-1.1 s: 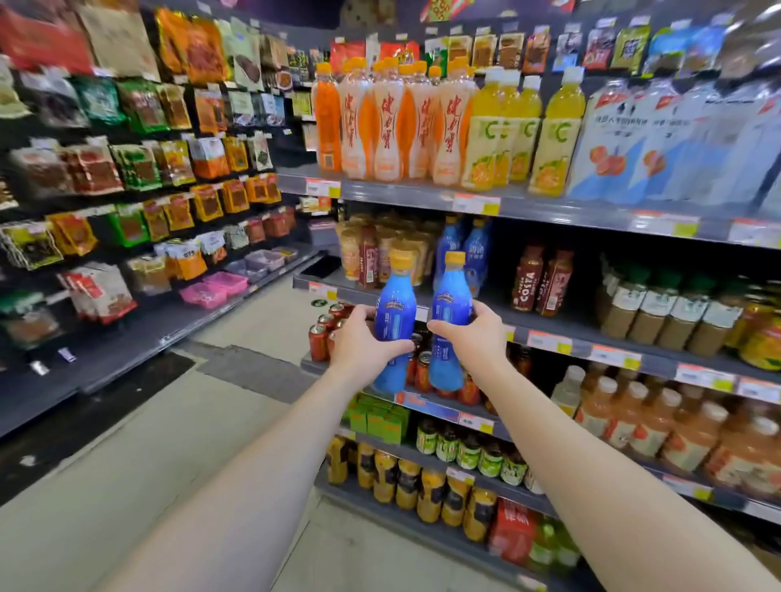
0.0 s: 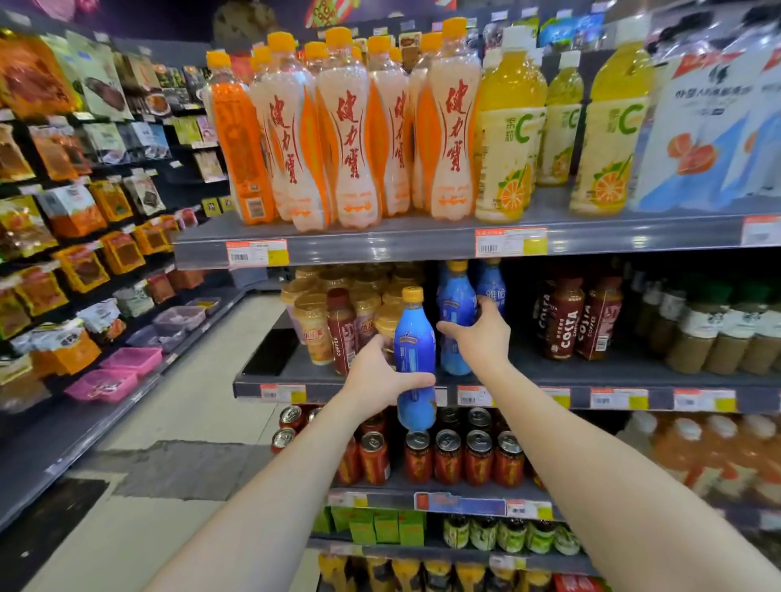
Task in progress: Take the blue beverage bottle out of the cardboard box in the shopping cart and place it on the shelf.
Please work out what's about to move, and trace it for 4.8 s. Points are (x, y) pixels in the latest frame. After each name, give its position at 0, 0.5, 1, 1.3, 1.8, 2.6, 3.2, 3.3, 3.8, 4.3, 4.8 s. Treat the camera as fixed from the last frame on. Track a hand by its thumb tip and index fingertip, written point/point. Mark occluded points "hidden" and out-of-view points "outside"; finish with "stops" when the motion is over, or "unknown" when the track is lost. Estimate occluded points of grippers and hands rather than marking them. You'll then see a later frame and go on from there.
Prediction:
blue bottle with yellow cap: (415, 359) (413, 361) (457, 365) (495, 346) (500, 319) (497, 320) stops
left hand: (433, 382)/(403, 350) (429, 383)/(406, 351) (472, 387)/(445, 355) (510, 365)/(485, 340) (494, 339)/(475, 324) (470, 320)/(438, 293) (472, 321)/(447, 286) (468, 324)/(445, 287) (467, 325)/(439, 294) stops
right hand: (437, 324)/(465, 305) (432, 329)/(462, 312) (484, 351)/(481, 354) (490, 356)/(493, 340) (488, 326)/(506, 310) (487, 351)/(507, 324) (483, 350)/(501, 333) (482, 349)/(501, 332) (483, 347)/(506, 324) stops

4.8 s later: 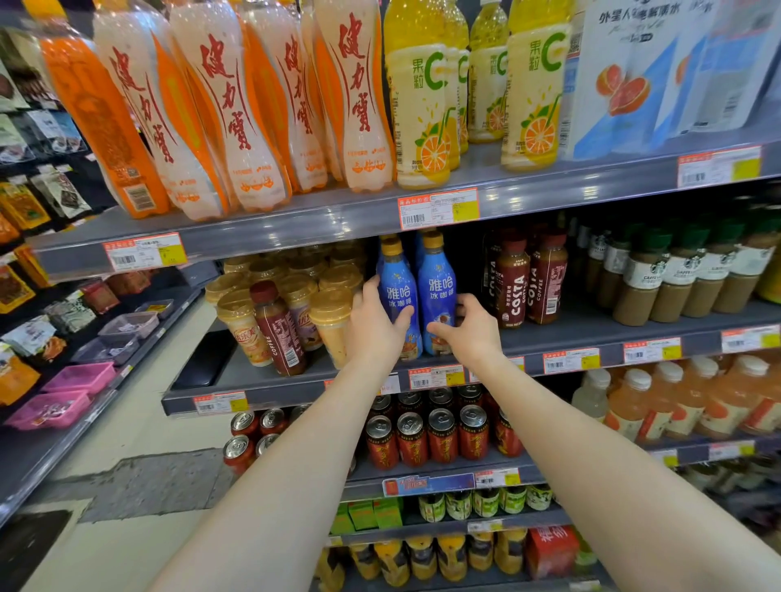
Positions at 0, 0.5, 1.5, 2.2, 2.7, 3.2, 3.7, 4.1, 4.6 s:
left hand: (409, 305)/(377, 274) (408, 329)/(369, 299) (490, 379)/(475, 361) (524, 315)/(490, 304) (536, 302)/(495, 293) (525, 300)/(497, 291) (524, 304)/(495, 292) stops
right hand: (429, 325)/(450, 300) (430, 340)/(461, 310) (548, 347)/(565, 320) (545, 312)/(563, 286) (529, 312)/(545, 294) (537, 313)/(543, 290) (539, 310)/(545, 288) (539, 312)/(549, 289) (539, 313)/(551, 290)

